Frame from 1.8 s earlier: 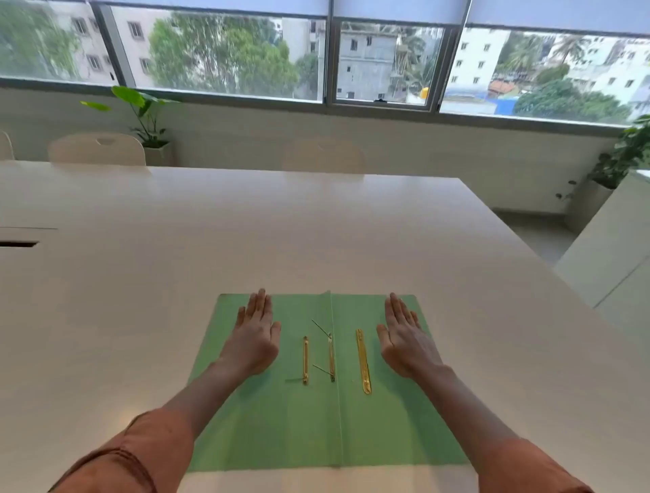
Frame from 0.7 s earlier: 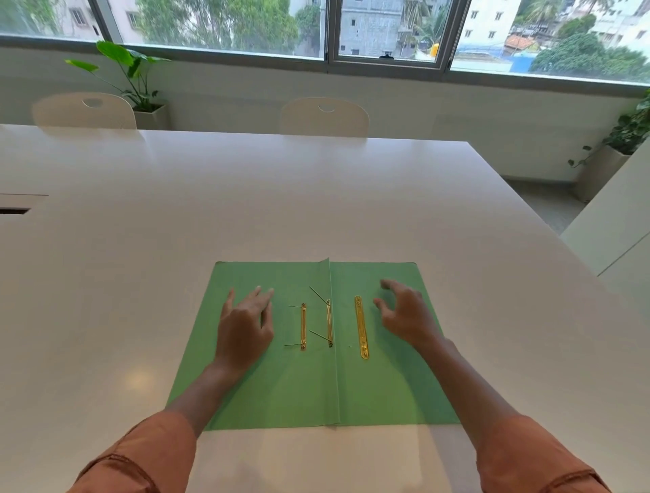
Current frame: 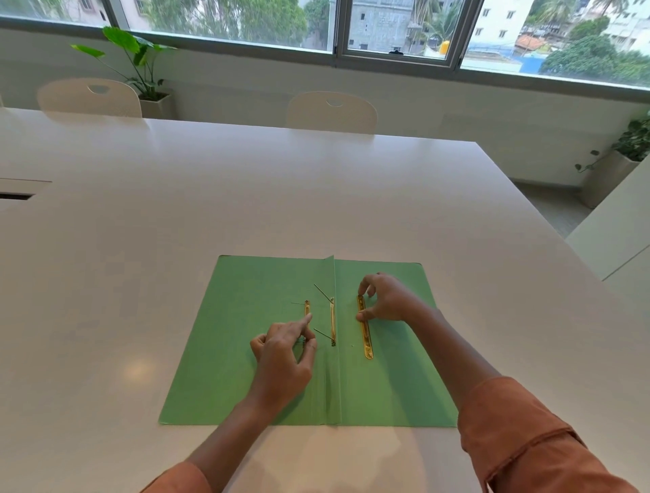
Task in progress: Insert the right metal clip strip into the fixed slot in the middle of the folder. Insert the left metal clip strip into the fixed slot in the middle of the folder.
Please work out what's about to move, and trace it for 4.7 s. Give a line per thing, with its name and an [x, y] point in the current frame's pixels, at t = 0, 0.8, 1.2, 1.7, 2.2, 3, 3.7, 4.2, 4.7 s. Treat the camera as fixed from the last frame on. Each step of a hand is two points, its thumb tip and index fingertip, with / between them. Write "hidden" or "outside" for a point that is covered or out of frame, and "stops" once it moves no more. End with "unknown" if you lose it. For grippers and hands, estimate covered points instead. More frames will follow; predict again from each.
flat gold metal clip strip: [365, 327] [365, 328] [335, 310] [328, 315] [327, 314] [327, 317] [334, 325] stops
left hand: [314, 345]/[310, 316] [325, 344]/[323, 334] [331, 341]/[330, 334] [327, 341]/[329, 334] [308, 304]/[306, 288] [323, 304]/[327, 296] [320, 338]/[321, 314] [338, 347]/[338, 315] [337, 348]/[336, 314]
right hand: [358, 318]/[361, 295] [362, 313]/[365, 293] [332, 289]/[336, 270] [323, 296]/[328, 276] [323, 297]/[328, 277] [321, 300]/[326, 282] [323, 306]/[330, 287] [330, 303]/[332, 289] [338, 302]/[339, 301]

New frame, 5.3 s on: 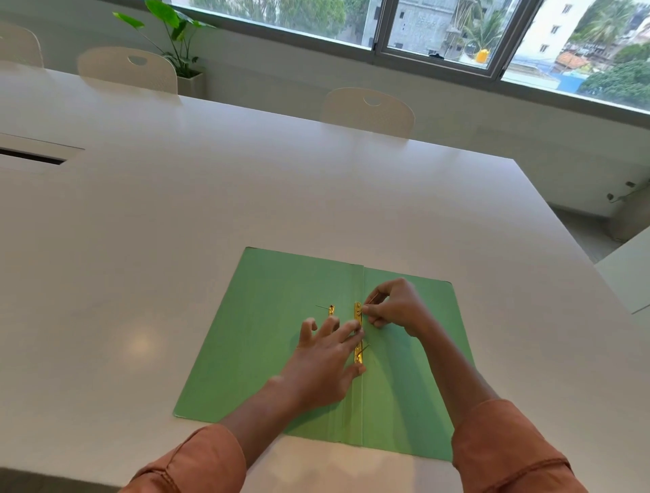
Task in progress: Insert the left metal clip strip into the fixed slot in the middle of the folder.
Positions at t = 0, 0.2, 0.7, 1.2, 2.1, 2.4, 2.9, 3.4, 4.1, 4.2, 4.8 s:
left hand: [361, 364]/[359, 325] [361, 364]/[360, 326] [362, 364]/[361, 328] [361, 364]/[360, 324] [362, 365]/[362, 326] [359, 354]/[362, 325] [354, 344]/[362, 332] [361, 346]/[365, 336] [363, 343]/[360, 342] [362, 344]/[361, 343] [361, 348]/[364, 339]
right hand: [366, 312]/[371, 310] [362, 310]/[367, 307] [365, 310]/[362, 306] [363, 308]/[360, 302] [360, 312]/[375, 309] [374, 292]/[383, 305] [374, 359]/[364, 357] [369, 373]/[363, 387] [359, 399]/[353, 394] [364, 386]/[356, 384] [356, 410]/[357, 409]

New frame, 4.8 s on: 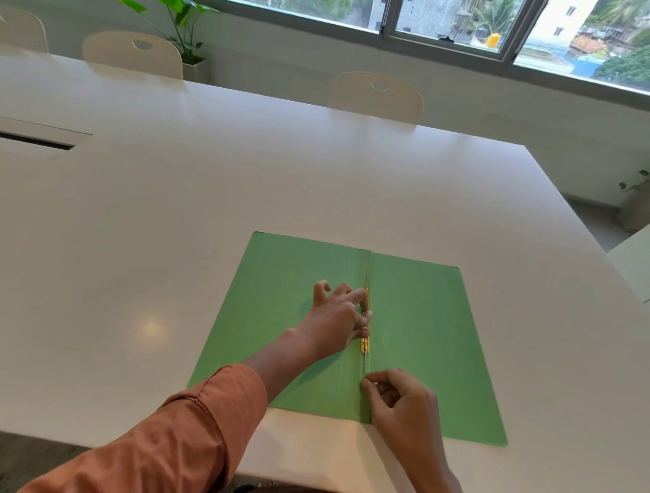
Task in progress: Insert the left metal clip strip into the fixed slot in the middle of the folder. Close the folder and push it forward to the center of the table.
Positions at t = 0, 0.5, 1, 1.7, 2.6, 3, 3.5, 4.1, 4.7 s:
green file folder: [355, 331] [355, 331] [352, 330] [353, 328] [406, 324] [447, 339] [428, 348] [394, 289] [283, 221]
left hand: [370, 330]/[372, 321] [328, 277]/[323, 271] [272, 238]/[254, 234] [269, 225]/[261, 230] [367, 270]/[375, 263] [378, 323]/[361, 302] [383, 323]/[365, 307] [347, 290]/[336, 252] [240, 222]/[232, 202]
right hand: [365, 389]/[365, 387] [357, 395]/[357, 365] [360, 393]/[366, 364] [362, 391]/[369, 365] [491, 334]/[463, 326] [540, 333]/[500, 333] [468, 389]/[498, 363] [435, 338]/[459, 312] [322, 264]/[319, 236]

